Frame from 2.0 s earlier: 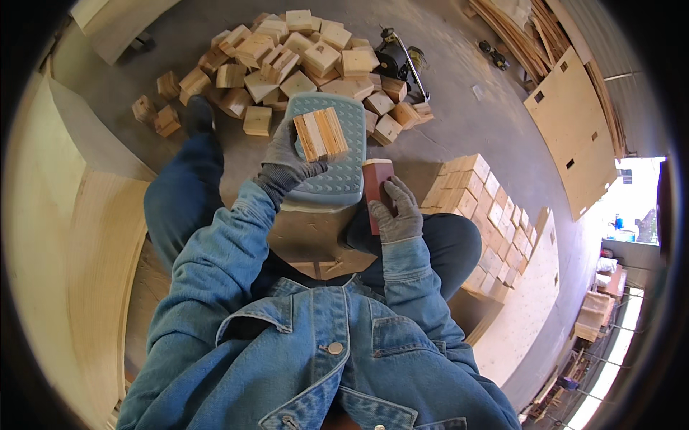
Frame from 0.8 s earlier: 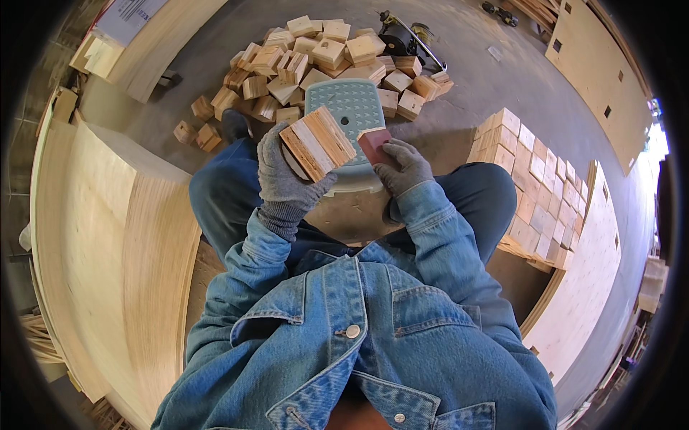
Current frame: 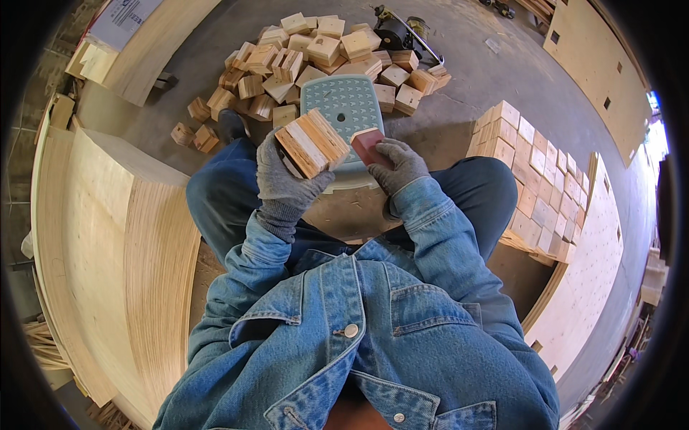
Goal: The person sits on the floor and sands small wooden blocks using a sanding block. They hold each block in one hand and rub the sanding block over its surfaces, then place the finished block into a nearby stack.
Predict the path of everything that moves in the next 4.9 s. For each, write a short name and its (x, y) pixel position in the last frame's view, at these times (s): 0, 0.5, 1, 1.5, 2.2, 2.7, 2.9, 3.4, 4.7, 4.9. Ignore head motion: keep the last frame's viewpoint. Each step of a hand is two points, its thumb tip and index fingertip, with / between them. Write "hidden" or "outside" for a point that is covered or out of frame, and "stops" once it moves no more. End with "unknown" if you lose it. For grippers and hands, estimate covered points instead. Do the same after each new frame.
striped laminated wooden block: (312, 143) (312, 144) (312, 146) (314, 149) (312, 151) (313, 151) (314, 151) (317, 153) (332, 159) (333, 159)
left hand: (330, 172)/(289, 132) (334, 173)/(293, 135) (331, 172)/(294, 135) (327, 170)/(299, 137) (315, 167)/(297, 142) (321, 169)/(299, 141) (328, 174)/(299, 139) (335, 178)/(302, 139) (341, 189)/(309, 140) (341, 190)/(308, 140)

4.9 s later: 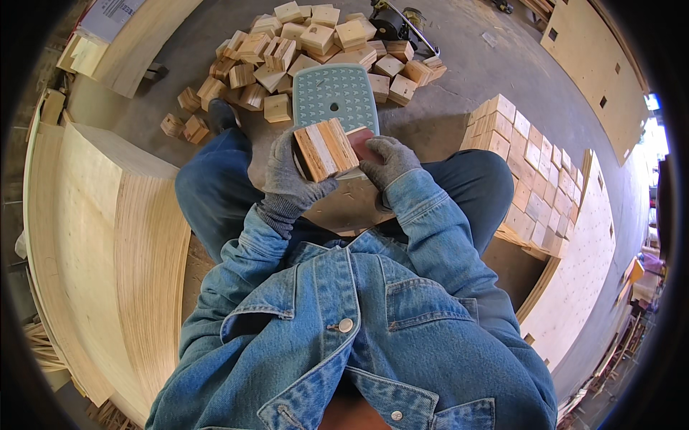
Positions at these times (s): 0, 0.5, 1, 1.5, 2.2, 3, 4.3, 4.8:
striped laminated wooden block: (326, 149) (329, 151) (324, 149) (314, 143) (321, 148) (302, 136) (323, 130) (321, 134)
left hand: (335, 181)/(301, 129) (338, 183)/(303, 128) (334, 182)/(299, 130) (334, 170)/(301, 129) (333, 165)/(315, 140) (308, 146)/(293, 126) (329, 144)/(299, 113) (330, 149)/(294, 120)

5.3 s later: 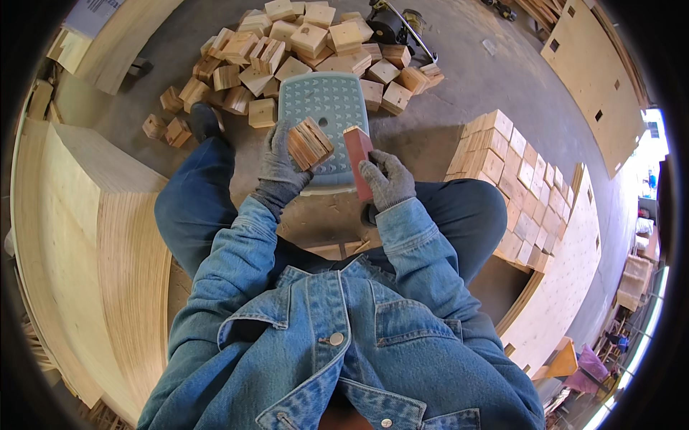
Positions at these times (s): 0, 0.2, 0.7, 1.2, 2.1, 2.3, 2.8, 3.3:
striped laminated wooden block: (309, 143) (309, 143) (309, 143) (318, 143) (328, 145) (326, 142) (328, 144) (333, 143)
reddish-brown sanding block: (361, 163) (362, 164) (363, 163) (357, 153) (345, 125) (330, 103) (364, 157) (338, 103)
left hand: (314, 167)/(286, 121) (316, 170)/(273, 124) (326, 175)/(295, 131) (327, 169)/(308, 134) (334, 165)/(315, 137) (338, 161)/(321, 132) (333, 164)/(319, 139) (334, 163)/(315, 132)
right hand: (362, 165)/(373, 153) (363, 166)/(374, 154) (365, 168)/(377, 151) (351, 181)/(356, 152) (340, 155)/(340, 132) (325, 127)/(325, 108) (354, 184)/(355, 160) (331, 126)/(333, 103)

